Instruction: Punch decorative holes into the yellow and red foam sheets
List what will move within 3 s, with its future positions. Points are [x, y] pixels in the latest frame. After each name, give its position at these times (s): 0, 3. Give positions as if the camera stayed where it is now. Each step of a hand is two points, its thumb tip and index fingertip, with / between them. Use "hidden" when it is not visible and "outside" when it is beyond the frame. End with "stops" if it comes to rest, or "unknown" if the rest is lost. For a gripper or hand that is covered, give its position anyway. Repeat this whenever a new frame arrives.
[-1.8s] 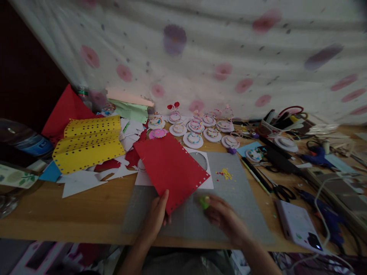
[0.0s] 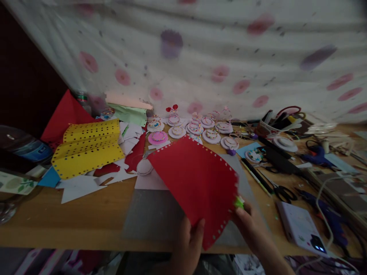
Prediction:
small green hole punch: [239, 202] [204, 205]
left hand: [203, 219]/[201, 210] [107, 141]/[104, 151]
right hand: [224, 206]/[223, 198] [195, 201]/[193, 199]

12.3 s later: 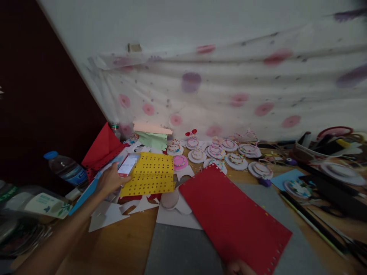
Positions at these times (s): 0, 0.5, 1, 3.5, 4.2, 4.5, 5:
red foam sheet with punched edges: [233, 215] [233, 215] hidden [174, 216] [174, 229] [197, 222] [229, 212]
small green hole punch: hidden hidden hidden hidden outside outside [303, 253]

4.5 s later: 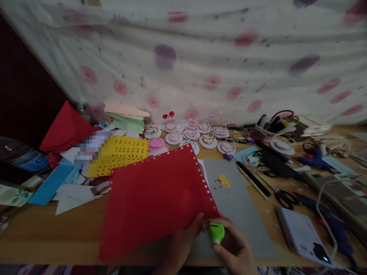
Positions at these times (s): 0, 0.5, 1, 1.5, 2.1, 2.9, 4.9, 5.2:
red foam sheet with punched edges: [162, 192] [192, 181] [188, 187] [186, 190] [186, 190] [186, 190] [183, 181] [190, 178]
small green hole punch: [216, 231] [241, 202] [194, 239] [170, 241] [168, 239] [169, 231] [168, 224] [180, 225]
right hand: [210, 245]/[210, 223] [236, 208]/[234, 197] [200, 243]/[198, 232] [174, 246]/[174, 236] [167, 245]/[169, 238] [172, 228]/[170, 226] [169, 219]/[173, 223] [182, 228]/[178, 221]

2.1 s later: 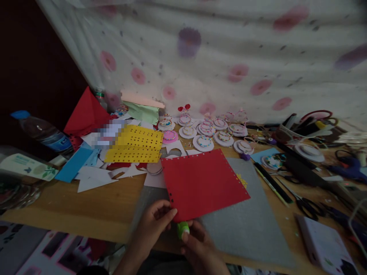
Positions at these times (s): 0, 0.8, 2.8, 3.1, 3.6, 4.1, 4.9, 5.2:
red foam sheet with punched edges: [202, 184] [202, 184] [200, 175] [209, 173] [186, 155] [178, 181] [180, 174] [168, 179]
small green hole punch: [183, 229] [183, 221] [184, 214] [198, 218] [239, 192] [251, 185] [209, 216] [218, 209]
left hand: [178, 209]/[176, 211] [179, 209]/[175, 213] [177, 186]/[182, 184] [196, 181]/[189, 167] [173, 173]/[166, 163] [161, 197]/[162, 192] [162, 195]/[164, 192] [146, 202]/[145, 195]
right hand: [183, 234]/[183, 228] [186, 219]/[183, 216] [186, 210]/[188, 214] [202, 221]/[193, 213] [241, 185]/[229, 185] [240, 178]/[235, 181] [215, 211]/[206, 201] [223, 205]/[211, 197]

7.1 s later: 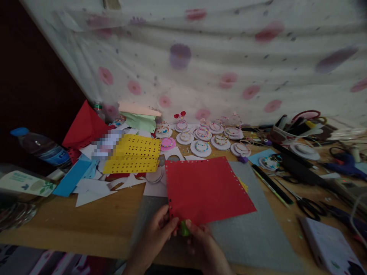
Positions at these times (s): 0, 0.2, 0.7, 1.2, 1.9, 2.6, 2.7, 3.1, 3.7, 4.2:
red foam sheet with punched edges: [206, 189] [207, 189] [204, 184] [193, 177] [204, 176] [200, 185] [200, 187] [197, 189] stops
small green hole punch: [185, 228] [187, 226] [188, 223] [245, 195] [212, 240] [263, 222] [241, 233] [185, 233] [189, 234] [188, 232]
left hand: [179, 215]/[180, 215] [178, 211]/[182, 211] [175, 201]/[177, 204] [162, 188]/[165, 184] [170, 175]/[174, 174] [174, 206]/[172, 216] [177, 210]/[174, 215] [175, 213]/[174, 212] stops
right hand: [188, 221]/[186, 226] [189, 218]/[189, 223] [190, 217]/[186, 219] [249, 191]/[239, 193] [209, 248]/[201, 224] [259, 225]/[257, 216] [239, 240]/[235, 227] [186, 232]/[183, 230] [190, 234]/[186, 230] [189, 230]/[186, 230]

